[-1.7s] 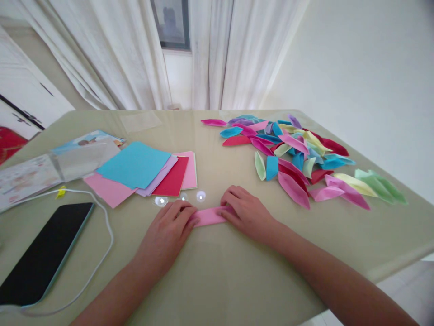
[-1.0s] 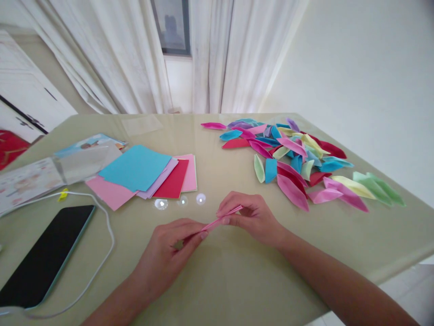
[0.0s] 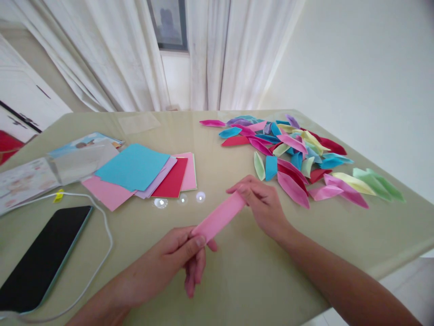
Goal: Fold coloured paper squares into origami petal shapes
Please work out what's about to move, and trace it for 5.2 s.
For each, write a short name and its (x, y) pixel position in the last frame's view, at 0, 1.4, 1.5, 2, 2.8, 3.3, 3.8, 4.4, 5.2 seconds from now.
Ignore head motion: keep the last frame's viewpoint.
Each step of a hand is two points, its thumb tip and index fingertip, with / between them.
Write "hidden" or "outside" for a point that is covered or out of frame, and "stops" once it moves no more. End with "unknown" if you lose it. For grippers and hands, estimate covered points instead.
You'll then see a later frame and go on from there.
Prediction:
pink origami paper sheet: (218, 218) (215, 210) (216, 206) (202, 211) (203, 218) (195, 217) (198, 217) (193, 214) (193, 215)
left hand: (209, 236)/(216, 254) (192, 220)/(191, 204) (195, 224)/(198, 210) (189, 217)/(193, 198) (188, 222)/(197, 206) (184, 228)/(205, 216) (192, 238)/(209, 226) (204, 250)/(205, 252) (204, 255)/(208, 253)
right hand: (240, 186)/(228, 192) (226, 193)/(227, 186) (229, 190)/(229, 189) (215, 215)/(212, 199) (224, 205)/(216, 195) (220, 237)/(208, 229) (216, 243)/(213, 244) (208, 233)/(214, 229) (213, 232)/(216, 231)

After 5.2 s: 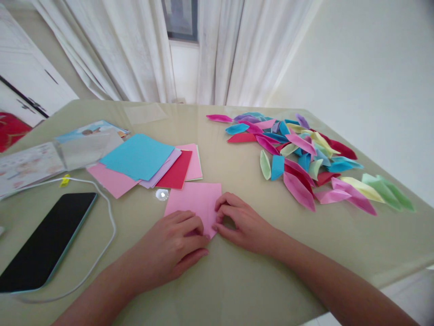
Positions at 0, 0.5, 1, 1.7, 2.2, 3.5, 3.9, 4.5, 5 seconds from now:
pink origami paper sheet: (195, 209) (195, 209) (195, 208) (195, 209) (195, 209) (217, 212) (214, 208) stops
left hand: (205, 249)/(209, 247) (205, 249)/(211, 246) (206, 252)/(213, 246) (200, 248)/(210, 246) (203, 255)/(215, 247) (193, 213)/(199, 201) (200, 239)/(206, 231) (206, 230)/(207, 233) (207, 235)/(207, 233)
right hand: (215, 227)/(218, 226) (215, 226)/(219, 226) (215, 226)/(218, 225) (214, 226)/(218, 225) (216, 225)/(219, 224) (220, 261)/(217, 244) (214, 252)/(211, 230) (219, 246)/(218, 241) (216, 244)/(216, 239)

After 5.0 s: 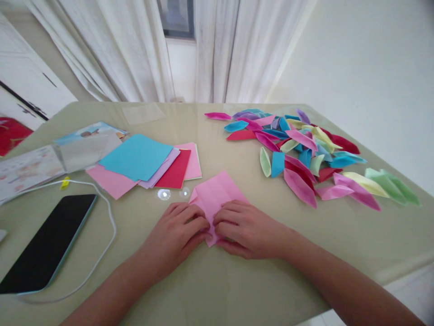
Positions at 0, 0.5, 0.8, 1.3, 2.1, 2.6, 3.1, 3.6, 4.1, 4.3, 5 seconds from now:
pink origami paper sheet: (214, 205) (214, 205) (215, 203) (217, 205) (217, 204) (217, 204) (217, 204) (216, 204) (207, 212) (204, 211) (202, 207)
left hand: (208, 233)/(207, 232) (209, 231)/(210, 234) (209, 227)/(207, 228) (209, 228)/(205, 229) (207, 229)/(206, 225) (208, 229)/(206, 225) (207, 225)/(208, 226) (201, 230)/(212, 227) (187, 229)/(209, 227) (188, 234)/(214, 231) (189, 238)/(219, 241)
right hand: (216, 243)/(216, 238) (221, 242)/(221, 239) (223, 240)/(220, 239) (226, 246)/(224, 243) (226, 251)/(224, 247) (229, 250)/(228, 248) (226, 252)/(230, 250) (227, 251)/(223, 245) (230, 227)/(221, 230) (228, 234)/(224, 235) (222, 229)/(225, 228)

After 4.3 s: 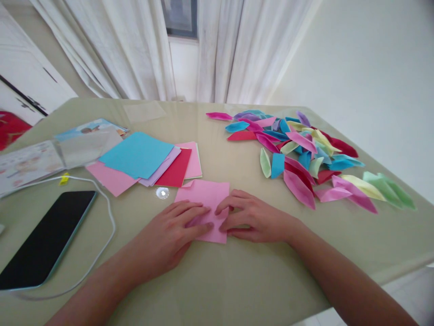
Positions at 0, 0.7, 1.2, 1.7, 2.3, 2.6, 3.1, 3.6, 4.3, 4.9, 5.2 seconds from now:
pink origami paper sheet: (204, 210) (202, 206) (201, 207) (201, 207) (204, 210) (210, 206) (213, 201) (210, 203) stops
left hand: (187, 233)/(213, 230) (188, 236)/(218, 240) (189, 237)/(220, 239) (193, 238)/(219, 239) (192, 241)/(205, 249) (190, 230)/(199, 232) (193, 223)/(203, 222) (204, 234)/(205, 231) (206, 232)/(206, 234) (208, 229)/(208, 231) (206, 233)/(207, 236)
right hand: (227, 233)/(223, 234) (222, 228)/(224, 227) (221, 228)/(224, 226) (221, 228)/(223, 224) (231, 208)/(231, 202) (233, 222)/(228, 212) (225, 225)/(226, 226) (217, 229)/(218, 229) (223, 234)/(221, 236) (224, 238)/(219, 238) (224, 238)/(218, 238)

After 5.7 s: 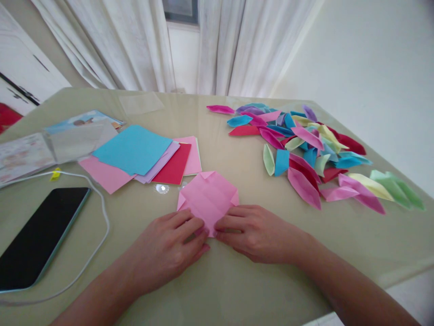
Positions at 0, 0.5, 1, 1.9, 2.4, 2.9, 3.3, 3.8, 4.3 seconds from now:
pink origami paper sheet: (207, 204) (207, 204) (207, 204) (208, 204) (207, 205) (208, 200) (206, 207) (207, 212) (214, 213)
left hand: (204, 241)/(206, 242) (205, 241)/(206, 244) (205, 241)/(206, 245) (204, 244)/(206, 246) (186, 227)/(187, 230) (183, 207)/(187, 203) (188, 201)/(181, 203) (193, 207)/(187, 207) (197, 208)/(194, 217)
right hand: (225, 241)/(222, 239) (225, 242)/(221, 239) (225, 241)/(219, 238) (224, 248)/(229, 246) (225, 246)/(228, 243) (222, 238)/(219, 231) (223, 202)/(227, 206) (222, 206)/(222, 197) (228, 198)/(227, 200)

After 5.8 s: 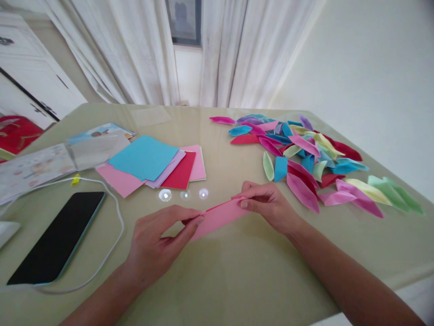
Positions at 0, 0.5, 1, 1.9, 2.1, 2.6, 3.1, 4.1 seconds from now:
pink origami paper sheet: (220, 218) (222, 215) (222, 215) (229, 213) (230, 215) (229, 215) (229, 215) (229, 211)
left hand: (200, 218)/(201, 216) (197, 215)/(198, 213) (198, 211)/(198, 210) (206, 226)/(216, 221) stops
right hand: (239, 204)/(235, 201) (242, 201)/(238, 198) (240, 201)/(239, 203) (219, 245)/(220, 236) (219, 245)/(223, 239) (218, 243)/(223, 239) (221, 239)/(219, 238) (221, 227)/(219, 228)

